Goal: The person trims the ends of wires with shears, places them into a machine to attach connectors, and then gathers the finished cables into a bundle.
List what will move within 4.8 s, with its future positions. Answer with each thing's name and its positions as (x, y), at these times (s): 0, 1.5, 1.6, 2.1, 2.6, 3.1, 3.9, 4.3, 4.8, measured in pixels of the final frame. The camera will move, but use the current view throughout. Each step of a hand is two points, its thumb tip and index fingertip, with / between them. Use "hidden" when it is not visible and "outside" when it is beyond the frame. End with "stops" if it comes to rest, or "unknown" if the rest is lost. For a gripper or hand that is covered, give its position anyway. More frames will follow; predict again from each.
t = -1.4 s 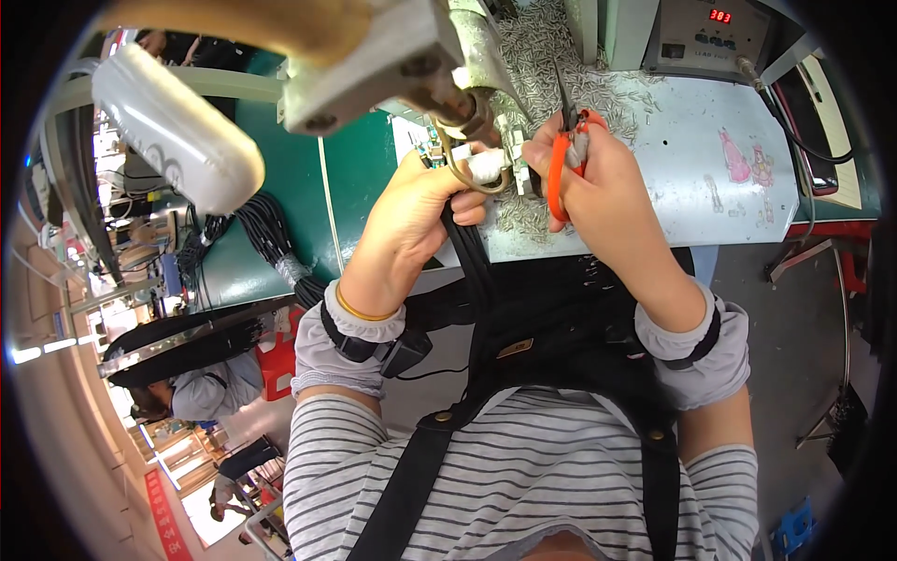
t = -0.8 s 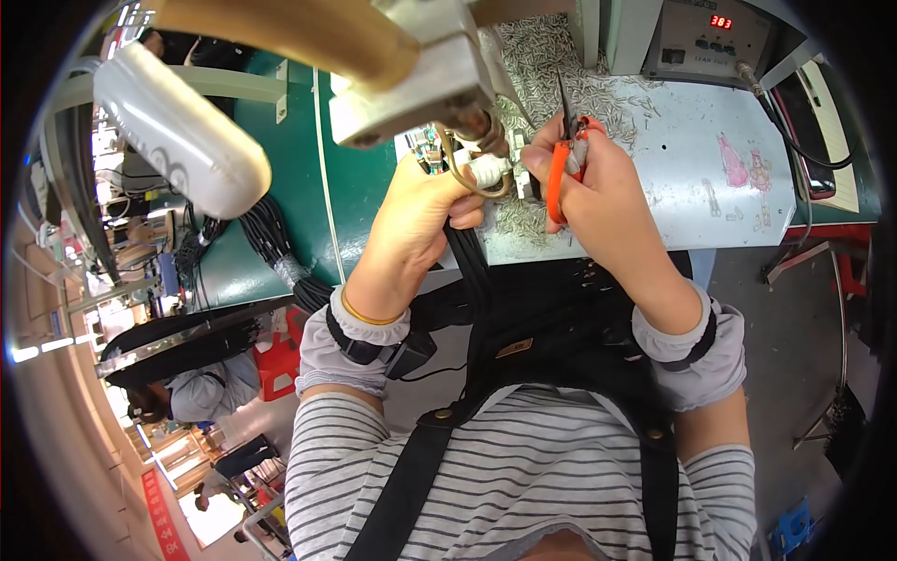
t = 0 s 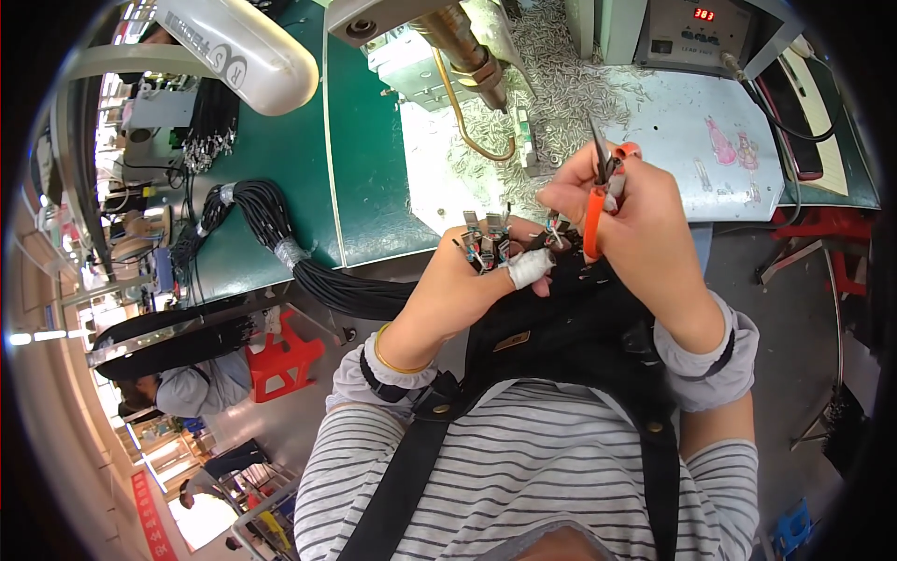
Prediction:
orange-handled shears: (601, 189) (582, 292) (577, 291) (590, 265) (597, 242) (566, 130) (596, 167) (608, 195) (603, 210)
bundle of black cables with connectors: (486, 250) (471, 235) (479, 255) (459, 237) (451, 178) (466, 218) (459, 219) (451, 221) (450, 187)
left hand: (550, 262)/(556, 257) (529, 258)/(519, 226) (532, 243)/(517, 217) (523, 239)/(520, 221) (500, 177)/(502, 163) (496, 137)/(495, 133) (494, 184)/(501, 165) (493, 234)/(502, 207) (496, 191)/(496, 176)
right hand: (547, 208)/(556, 204) (565, 240)/(556, 226) (559, 232)/(555, 221) (560, 270)/(584, 254) (558, 242)/(579, 255) (532, 136)/(542, 137) (547, 164)/(546, 165) (554, 201)/(545, 218) (557, 188)/(543, 185)

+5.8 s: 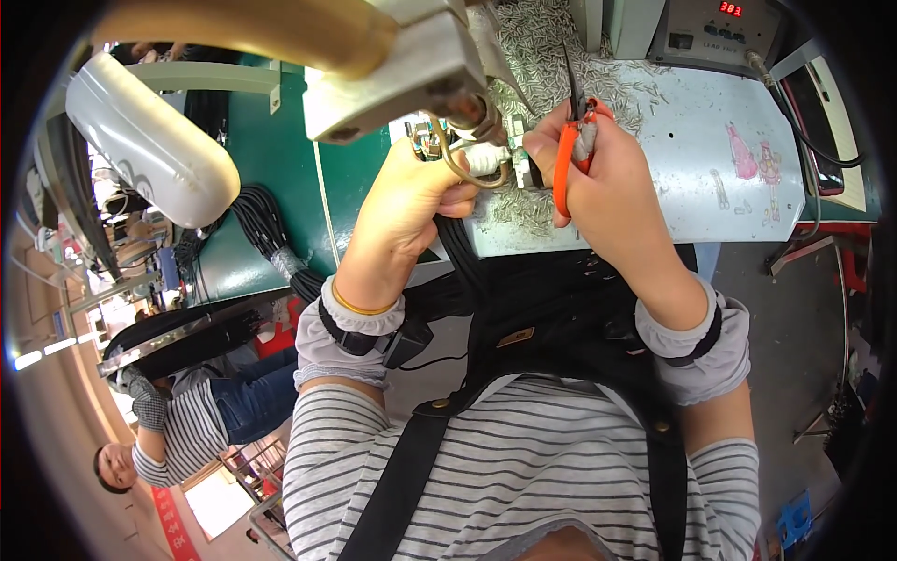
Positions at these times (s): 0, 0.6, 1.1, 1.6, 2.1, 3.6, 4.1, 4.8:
orange-handled shears: (575, 140) (642, 190) (615, 249) (600, 246) (552, 240) (571, 282) (594, 270) (569, 134)
bundle of black cables with connectors: (453, 236) (458, 249) (477, 273) (469, 288) (449, 286) (446, 268) (440, 192) (461, 238)
left hand: (481, 145)/(490, 151) (485, 195)/(497, 179) (543, 281)/(541, 252) (528, 275)/(515, 240) (501, 272)/(495, 256) (506, 267)/(501, 244) (494, 190)/(495, 177) (491, 152)/(487, 147)
right hand: (534, 141)/(544, 147) (586, 179)/(583, 187) (561, 231)/(584, 244) (551, 221)/(558, 260) (517, 246)/(522, 285) (541, 286)/(572, 290) (544, 256)/(552, 290) (529, 144)/(540, 145)

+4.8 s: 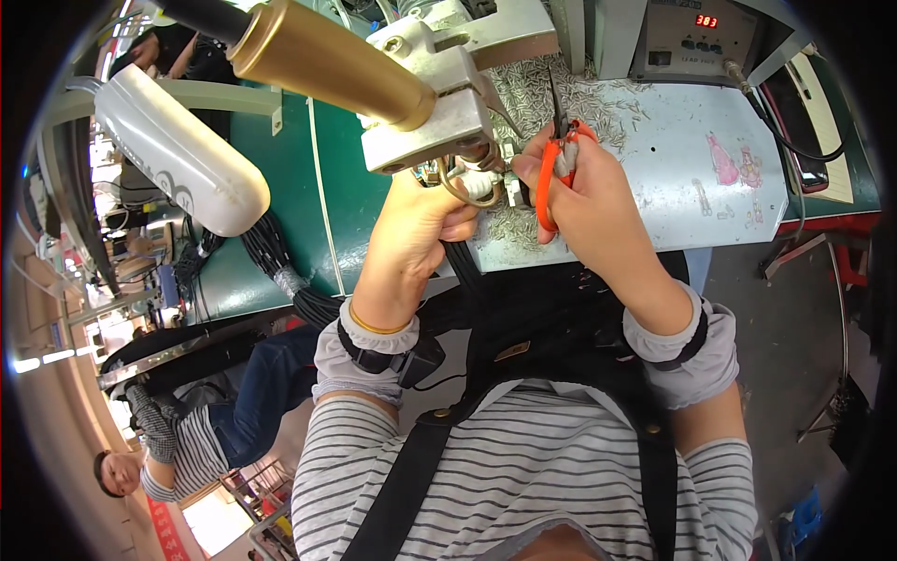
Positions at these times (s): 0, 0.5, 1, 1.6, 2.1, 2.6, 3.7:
orange-handled shears: (558, 154) (570, 172) (586, 264) (604, 225) (596, 226) (583, 244) (591, 287)
bundle of black cables with connectors: (458, 255) (460, 263) (489, 279) (498, 316) (491, 310) (452, 271) (477, 260)
left hand: (485, 175)/(481, 169) (487, 183)/(492, 174) (524, 276)/(533, 262) (503, 285)/(525, 262) (513, 270)/(515, 258) (514, 265)/(503, 252) (523, 277)/(518, 251)
right hand: (520, 166)/(530, 166) (527, 171)/(535, 178) (529, 244)/(548, 241) (544, 237)/(569, 256) (540, 238)/(561, 260) (534, 267)/(542, 281) (550, 268)/(549, 258)

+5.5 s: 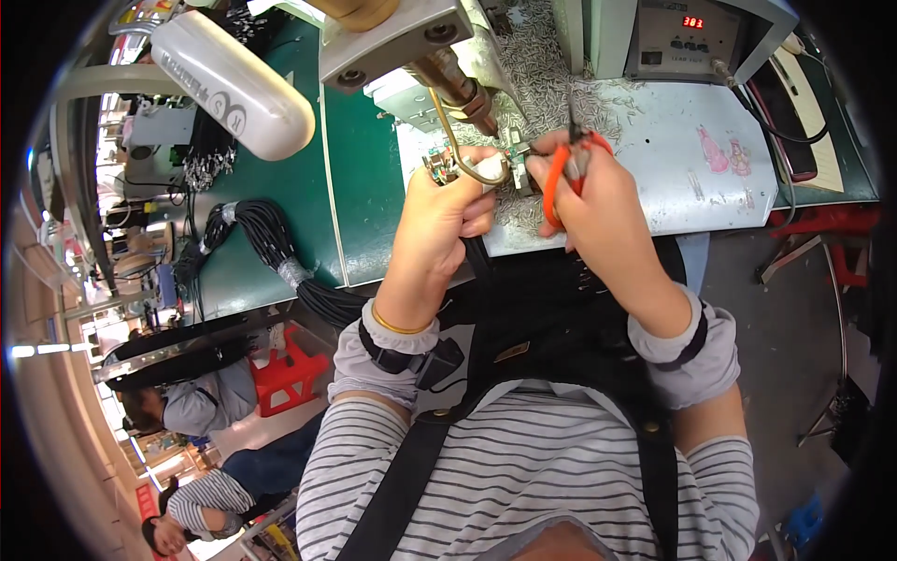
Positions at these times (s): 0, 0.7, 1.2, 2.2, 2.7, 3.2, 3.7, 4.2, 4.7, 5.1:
orange-handled shears: (569, 161) (556, 151) (620, 237) (507, 307) (530, 306) (527, 306) (535, 304) (608, 352) (601, 264) (588, 256)
bundle of black cables with connectors: (474, 250) (465, 242) (442, 257) (413, 278) (360, 292) (448, 258) (471, 264) (535, 276) (500, 274) (487, 278)
left hand: (493, 163)/(492, 154) (490, 159)/(479, 158) (429, 179)/(444, 179) (463, 299)/(459, 276) (404, 278)/(414, 269) (466, 276)/(498, 256) (502, 290)/(520, 270) (542, 294)/(550, 274) (531, 294)/(549, 281) (525, 272)/(523, 253)
right hand: (546, 161)/(549, 176) (525, 160)/(534, 165) (573, 201)/(579, 204) (474, 306)/(465, 287) (489, 296)/(479, 287) (488, 290)/(477, 281) (500, 300)/(499, 295) (547, 323)/(531, 256) (552, 259)/(549, 226) (542, 239)/(553, 288)

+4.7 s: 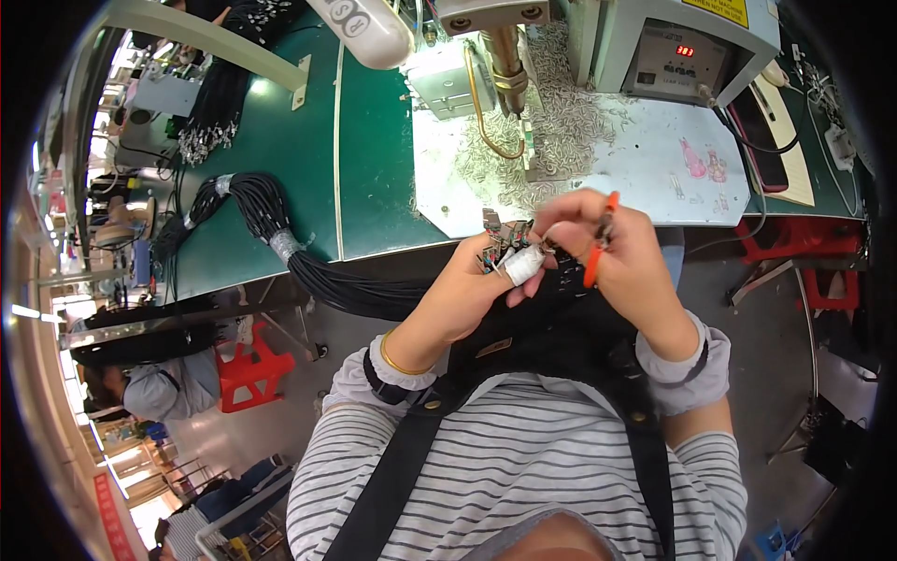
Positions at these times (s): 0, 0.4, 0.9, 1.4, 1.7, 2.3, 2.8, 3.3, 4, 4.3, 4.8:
orange-handled shears: (600, 238) (585, 237) (572, 249) (585, 249) (580, 267) (599, 201) (560, 142) (560, 141) (576, 202) (566, 150) (565, 144)
bundle of black cables with connectors: (506, 245) (491, 252) (479, 220) (481, 241) (463, 232) (481, 227) (474, 214) (472, 217) (449, 194) (476, 222) (474, 213)
left hand: (533, 267)/(548, 258) (526, 250)/(527, 231) (517, 230)/(514, 218) (525, 239)/(523, 222) (516, 243)/(515, 226) (507, 164)/(504, 157) (500, 148)/(495, 145) (501, 153)/(498, 147) (496, 199)/(493, 190) (502, 147)/(502, 143) (504, 148)/(501, 144)
right hand: (557, 230)/(554, 204) (546, 218)/(551, 265) (532, 228)/(536, 232) (541, 237)/(549, 226) (541, 255)/(556, 259) (553, 192)/(559, 221) (535, 147)/(535, 149) (535, 144)/(537, 148) (543, 186)/(542, 201) (546, 145)/(549, 151) (532, 142)/(540, 154)

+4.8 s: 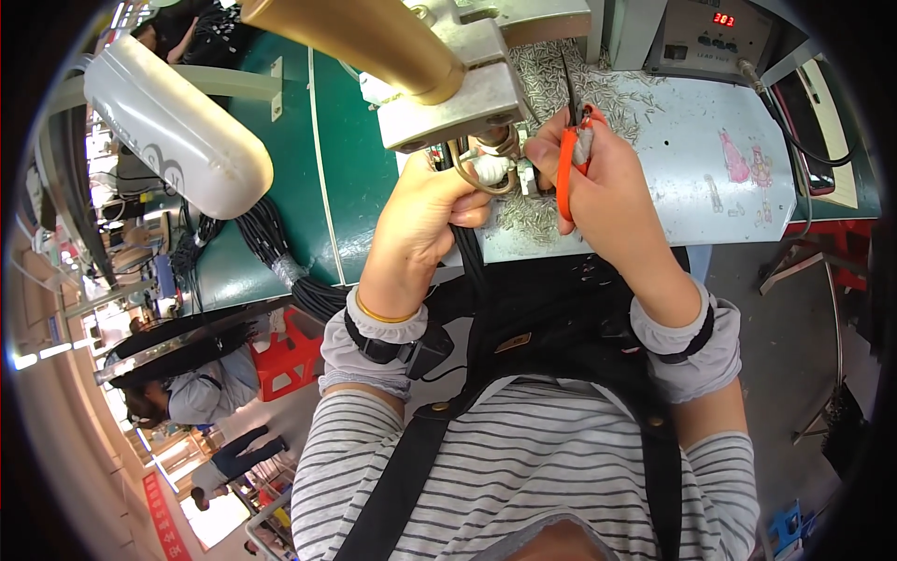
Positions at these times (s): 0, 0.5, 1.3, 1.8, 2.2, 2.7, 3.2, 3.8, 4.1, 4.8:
orange-handled shears: (575, 144) (576, 148) (647, 223) (599, 254) (581, 296) (587, 288) (560, 291) (571, 138) (572, 144) (599, 182)
bundle of black cables with connectors: (467, 244) (467, 246) (434, 248) (461, 279) (463, 252) (472, 285) (447, 272) (472, 251) (464, 246) (460, 252)
left hand: (496, 160)/(495, 152) (498, 162)/(499, 151) (491, 244)/(513, 227) (523, 258)/(524, 243) (517, 264)/(514, 246) (526, 271)/(519, 255) (513, 271)/(509, 252) (498, 157)/(498, 148) (490, 159)/(484, 153) (491, 190)/(498, 177)
right hand: (532, 147)/(545, 158) (533, 144)/(545, 156) (632, 223)/(635, 208) (556, 245)/(566, 267) (543, 255)/(545, 246) (548, 267)/(552, 260) (543, 292)/(569, 296) (538, 147)/(547, 152) (532, 152)/(541, 147) (548, 178)/(554, 176)

